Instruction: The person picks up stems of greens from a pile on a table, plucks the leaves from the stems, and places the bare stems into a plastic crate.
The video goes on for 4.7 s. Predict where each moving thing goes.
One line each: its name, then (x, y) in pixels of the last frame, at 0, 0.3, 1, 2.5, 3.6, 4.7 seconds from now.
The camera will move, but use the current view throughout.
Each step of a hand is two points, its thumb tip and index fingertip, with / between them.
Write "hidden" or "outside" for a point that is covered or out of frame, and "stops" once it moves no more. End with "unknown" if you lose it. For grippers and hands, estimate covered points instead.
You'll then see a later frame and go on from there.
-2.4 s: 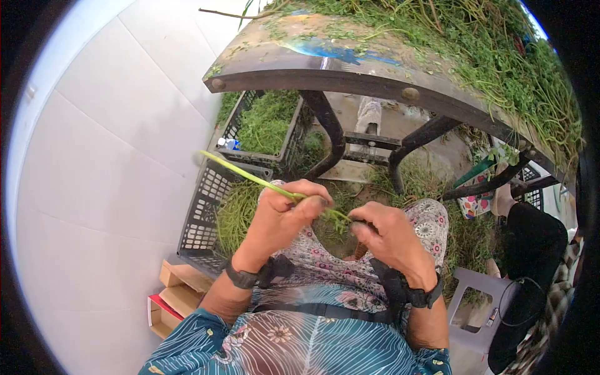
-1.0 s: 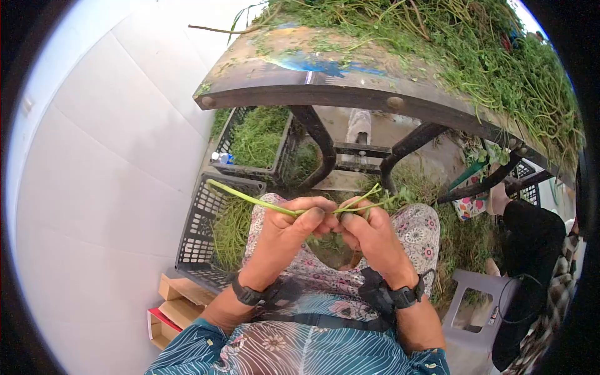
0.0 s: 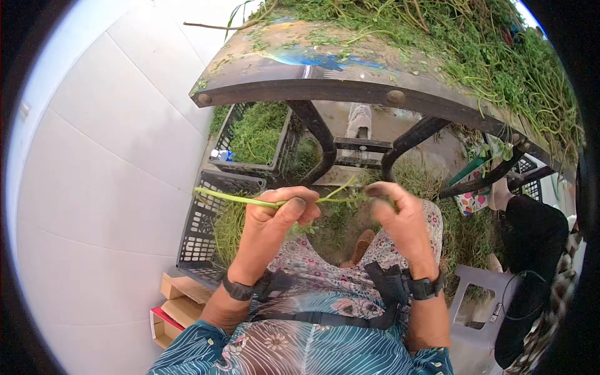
long forked green stem: (274, 204) (268, 202) (252, 171) (285, 202) (286, 200) (299, 204)
handful of green leaves: hidden hidden (411, 215) hidden hidden (374, 221)
left hand: (302, 201)/(314, 195) (296, 198)/(308, 194) (244, 157)/(267, 155) (329, 220)/(330, 213) (333, 217)/(334, 213) (343, 201)/(346, 191)
right hand: (373, 201)/(371, 190) (352, 218)/(350, 208) (418, 186)/(411, 192) (358, 216)/(350, 214) (360, 221)/(354, 214) (358, 221)/(356, 208)

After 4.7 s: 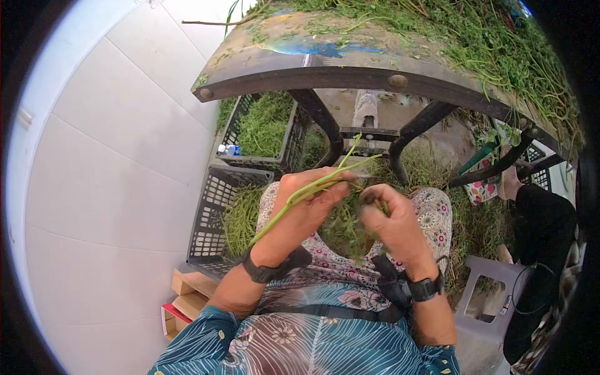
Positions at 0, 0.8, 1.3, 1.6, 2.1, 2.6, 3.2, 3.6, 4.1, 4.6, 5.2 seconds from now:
long forked green stem: (302, 192) (297, 176) (308, 174) (311, 192) (297, 187) (304, 197) (312, 220) (315, 241) (322, 242) (312, 234) (312, 233)
handful of green leaves: (380, 208) (397, 221) hidden hidden hidden (370, 225) (403, 204) (422, 193) (381, 202) (377, 205) (350, 168)
left hand: (346, 187)/(349, 178) (338, 181)/(346, 174) (348, 179)/(356, 171) (352, 189)/(358, 181) (335, 178)/(341, 169) (346, 192)/(349, 184) (349, 224)/(354, 214) (361, 236)/(359, 230) (361, 238)/(358, 238) (352, 232)/(352, 230) (350, 227)/(348, 227)
right hand: (363, 209)/(361, 195) (397, 198)/(386, 190) (365, 222)/(353, 220) (374, 205)/(364, 204) (359, 216)/(350, 208) (374, 200)/(365, 197) (408, 191)/(402, 191) (430, 182)/(425, 184) (385, 206)/(382, 200) (382, 217)/(379, 202) (354, 166)/(350, 164)

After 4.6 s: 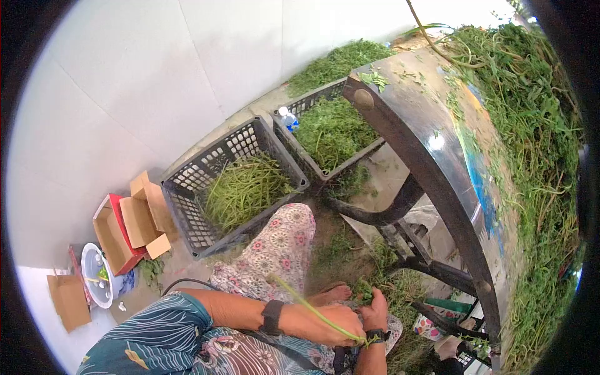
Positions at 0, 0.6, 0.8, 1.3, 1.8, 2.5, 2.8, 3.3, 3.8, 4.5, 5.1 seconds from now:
long forked green stem: (317, 313) (320, 317) (316, 312) (315, 323) (331, 322) (420, 318) (384, 317) (383, 320) (375, 350) (383, 336) (396, 337)
handful of green leaves: (364, 293) (379, 263) (367, 285) hidden hidden hidden hidden hidden hidden hidden hidden
left hand: (351, 345)/(350, 339) (354, 342)/(350, 337) (350, 342)/(348, 336) (349, 342)/(347, 335) (347, 353)/(362, 341) (389, 334)/(396, 320) (401, 312)/(407, 299) (396, 298)/(401, 296) outside (385, 338)/(384, 337) (376, 341)/(370, 340)
right hand: (359, 306)/(367, 292) (384, 265)/(382, 259) (363, 289)/(365, 284) (399, 239)/(389, 227) (355, 351)/(349, 327) (407, 351)/(408, 343) (382, 348)/(382, 339) (373, 341)/(372, 329) (400, 320)/(393, 314) (399, 336)/(400, 325) (422, 341)/(425, 333)

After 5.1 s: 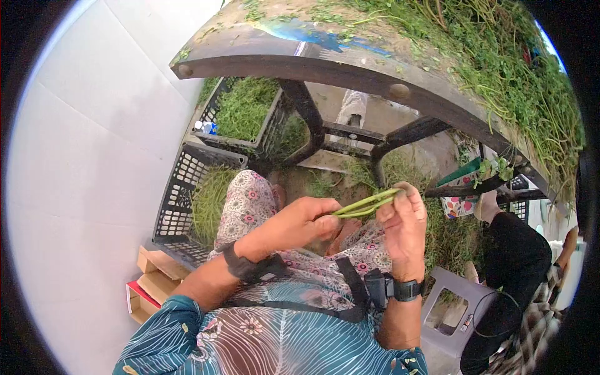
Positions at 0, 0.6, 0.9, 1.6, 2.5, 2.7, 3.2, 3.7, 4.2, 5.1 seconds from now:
long forked green stem: (361, 206) (218, 150) (174, 178) hidden hidden hidden hidden hidden hidden hidden
branched leafy green stem: outside outside outside outside outside outside outside outside outside (406, 31)
left hand: (338, 221)/(336, 226) (205, 173)/(211, 182) (170, 194)/(170, 192) (282, 189)/(289, 177) (262, 214)/(269, 205) (262, 211)/(269, 203) (261, 192)/(267, 187) (251, 188)/(258, 182) (250, 189)/(258, 183) (342, 122)/(357, 125)
right hand: (399, 194)/(396, 185) (416, 203)/(413, 201) (404, 197)/(402, 197) (471, 132)/(463, 129) (510, 127)/(513, 120) (496, 97)/(494, 87) (455, 27)/(450, 26) (434, 15)/(441, 6) outside (440, 47)/(432, 54)

